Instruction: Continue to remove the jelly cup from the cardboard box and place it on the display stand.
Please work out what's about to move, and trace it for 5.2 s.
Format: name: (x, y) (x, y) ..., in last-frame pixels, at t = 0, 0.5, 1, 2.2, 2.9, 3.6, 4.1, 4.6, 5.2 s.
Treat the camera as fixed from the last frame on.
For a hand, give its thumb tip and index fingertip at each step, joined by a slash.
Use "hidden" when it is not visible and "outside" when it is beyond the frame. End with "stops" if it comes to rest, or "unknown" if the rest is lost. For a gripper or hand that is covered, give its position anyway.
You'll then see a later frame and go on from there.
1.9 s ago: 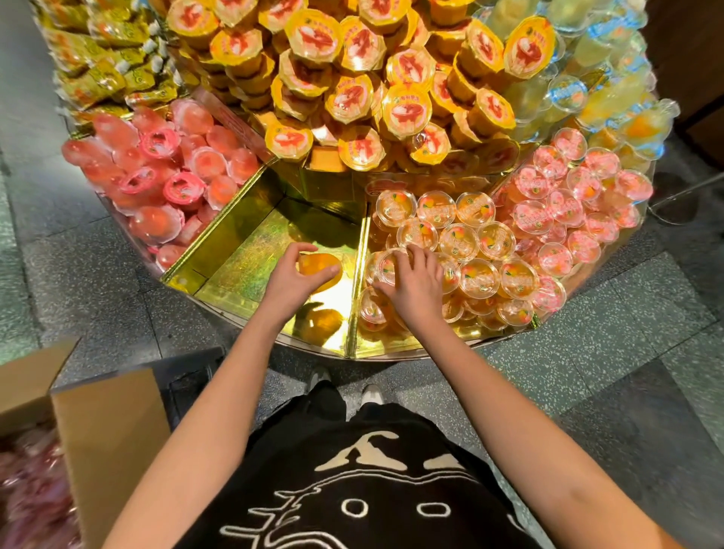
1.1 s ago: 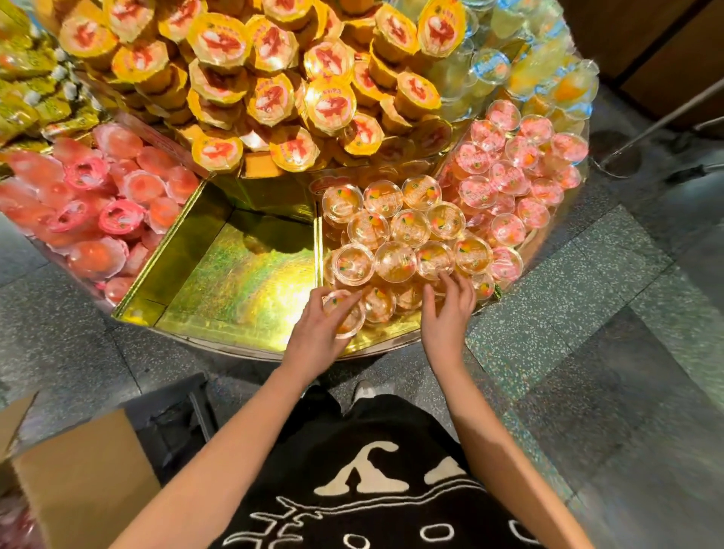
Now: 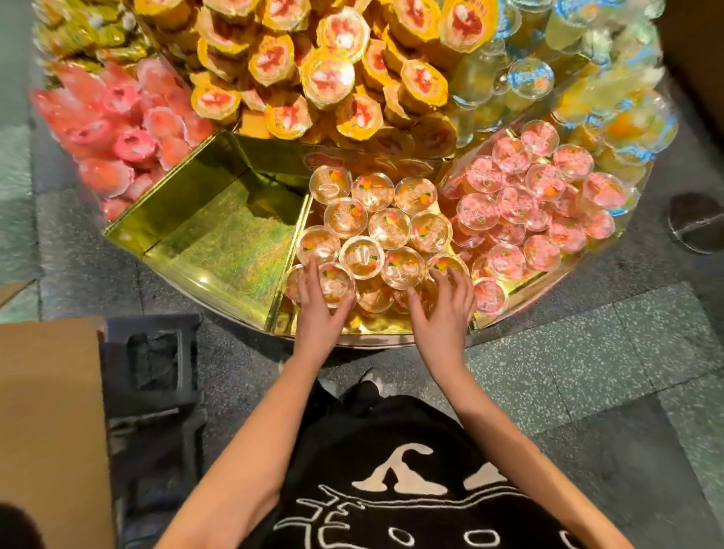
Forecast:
left hand: (356, 293)/(311, 253) (315, 283)/(283, 251) (92, 334)/(72, 307) outside outside outside outside outside outside
right hand: (411, 289)/(430, 271) (388, 275)/(412, 252) (153, 302)/(181, 268) outside outside outside outside outside outside

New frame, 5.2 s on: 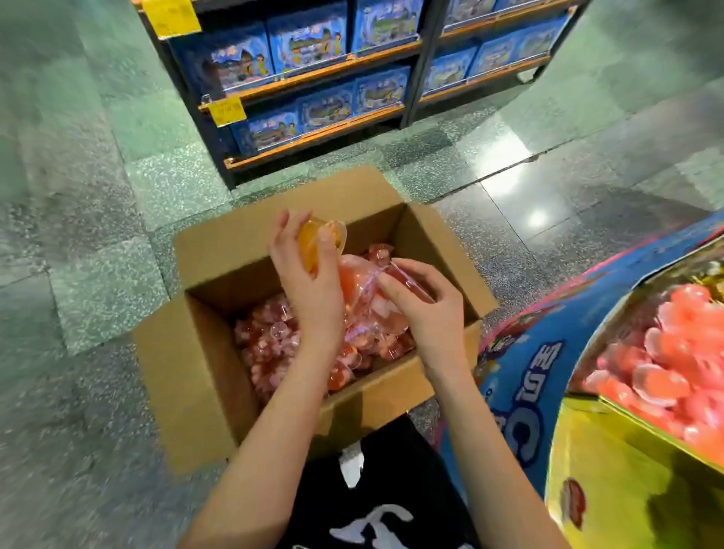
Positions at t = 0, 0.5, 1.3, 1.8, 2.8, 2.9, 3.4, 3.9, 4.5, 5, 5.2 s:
orange jelly cup: (320, 242) (545, 384) outside outside (720, 523) (719, 524) (718, 530) (722, 541) (705, 528) (706, 516) outside
red jelly cup: (398, 292) (570, 494) outside outside outside outside outside outside outside outside outside
red jelly cup: (354, 283) (531, 434) outside outside (676, 542) (674, 543) (672, 545) (675, 548) (661, 533) (661, 522) (676, 537)
left hand: (333, 232)/(322, 215) (569, 402)/(564, 368) outside outside (721, 532)/(715, 513) (718, 532)/(713, 512) (710, 534)/(720, 526) (709, 539)/outside (691, 522)/(710, 521) (692, 512)/(709, 510) (718, 533)/(719, 521)
right hand: (380, 284)/(393, 267) (576, 462)/(588, 454) outside outside outside outside outside outside outside outside outside

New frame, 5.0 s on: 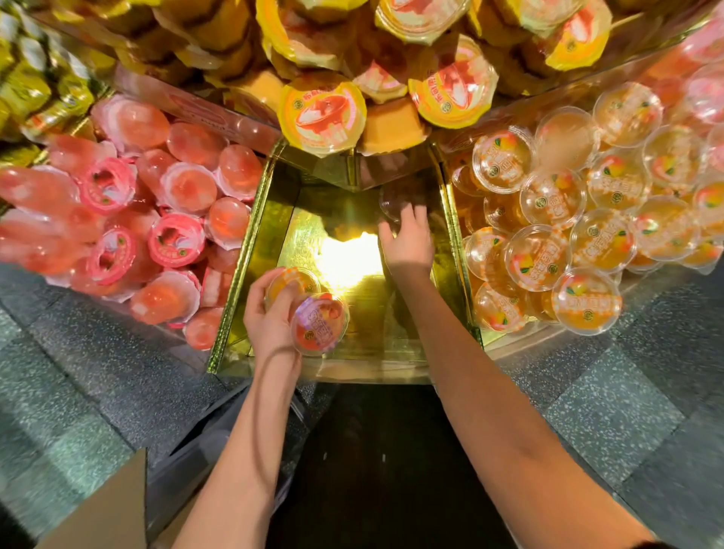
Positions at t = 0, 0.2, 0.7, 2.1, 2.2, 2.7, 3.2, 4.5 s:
orange jelly cup: (291, 291) (294, 284) (377, 273) (517, 321) (518, 318) stops
red jelly cup: (319, 324) (326, 323) (426, 328) outside outside outside outside (360, 216)
left hand: (297, 284)/(286, 271) (304, 283)/(293, 269) (383, 277)/(390, 253) (553, 342)/(500, 303) (560, 338)/(504, 296) (558, 333)/(484, 281) (473, 317)/(425, 277) (310, 287)/(301, 268)
right hand: (387, 221)/(403, 204) (390, 248)/(400, 225) (392, 341)/(432, 273) outside outside outside outside (349, 243)/(354, 231)

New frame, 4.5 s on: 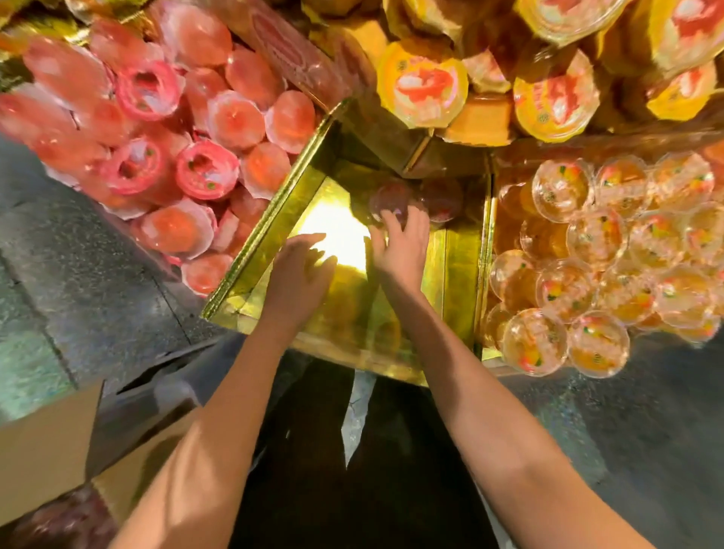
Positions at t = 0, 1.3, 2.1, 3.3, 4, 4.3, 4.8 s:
left hand: (330, 259)/(324, 238) (340, 252)/(335, 229) (319, 260)/(313, 236) outside outside outside (101, 548)/(101, 548)
right hand: (376, 228)/(381, 217) (385, 211)/(397, 204) (381, 233)/(398, 210) outside outside (145, 537)/(79, 524) (155, 515)/(83, 522)

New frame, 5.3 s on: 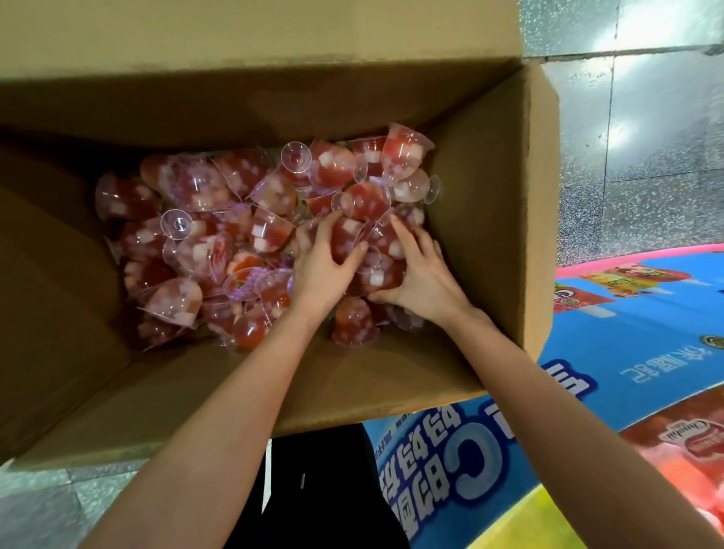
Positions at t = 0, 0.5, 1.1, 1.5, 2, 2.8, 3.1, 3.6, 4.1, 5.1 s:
red jelly cup: (389, 235) (389, 234) (394, 232) (410, 284) outside outside outside outside outside outside
red jelly cup: (345, 235) (351, 210) (347, 210) (357, 235) outside outside outside outside outside outside
red jelly cup: (378, 273) (374, 278) (378, 278) (362, 334) outside outside outside outside outside outside
left hand: (364, 240)/(337, 208) (364, 217)/(342, 182) (361, 208)/(337, 183) (376, 233)/(361, 185) outside/(539, 469) outside outside outside outside outside
right hand: (367, 294)/(393, 213) (367, 272)/(399, 203) (394, 244)/(402, 208) (389, 294)/(422, 265) outside outside outside outside outside outside

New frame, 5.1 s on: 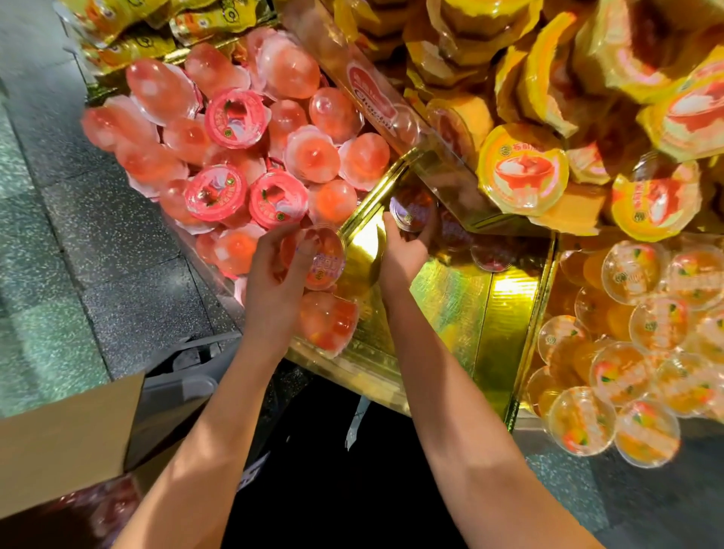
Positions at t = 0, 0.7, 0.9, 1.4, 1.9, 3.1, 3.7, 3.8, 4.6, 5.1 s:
red jelly cup: (313, 258) (372, 280) (402, 285) (382, 292) (410, 292) (446, 273) (447, 275) (447, 275) (447, 275) hidden
red jelly cup: (327, 321) (380, 341) (405, 346) (469, 314) (478, 291) (486, 293) (487, 294) (487, 294) (487, 294) hidden
left hand: (310, 236)/(302, 222) (375, 264)/(368, 255) (395, 274)/(392, 259) (380, 271)/(376, 258) (401, 272)/(407, 261) (446, 287)/(437, 260) (413, 348)/(401, 311) (396, 386)/(376, 346) outside outside
right hand: (386, 213)/(428, 203) (394, 339)/(404, 302) (409, 362)/(428, 314) (455, 329)/(478, 294) (467, 307)/(483, 281) (458, 333)/(476, 304) (446, 362)/(466, 321) (440, 380)/(457, 336) outside outside

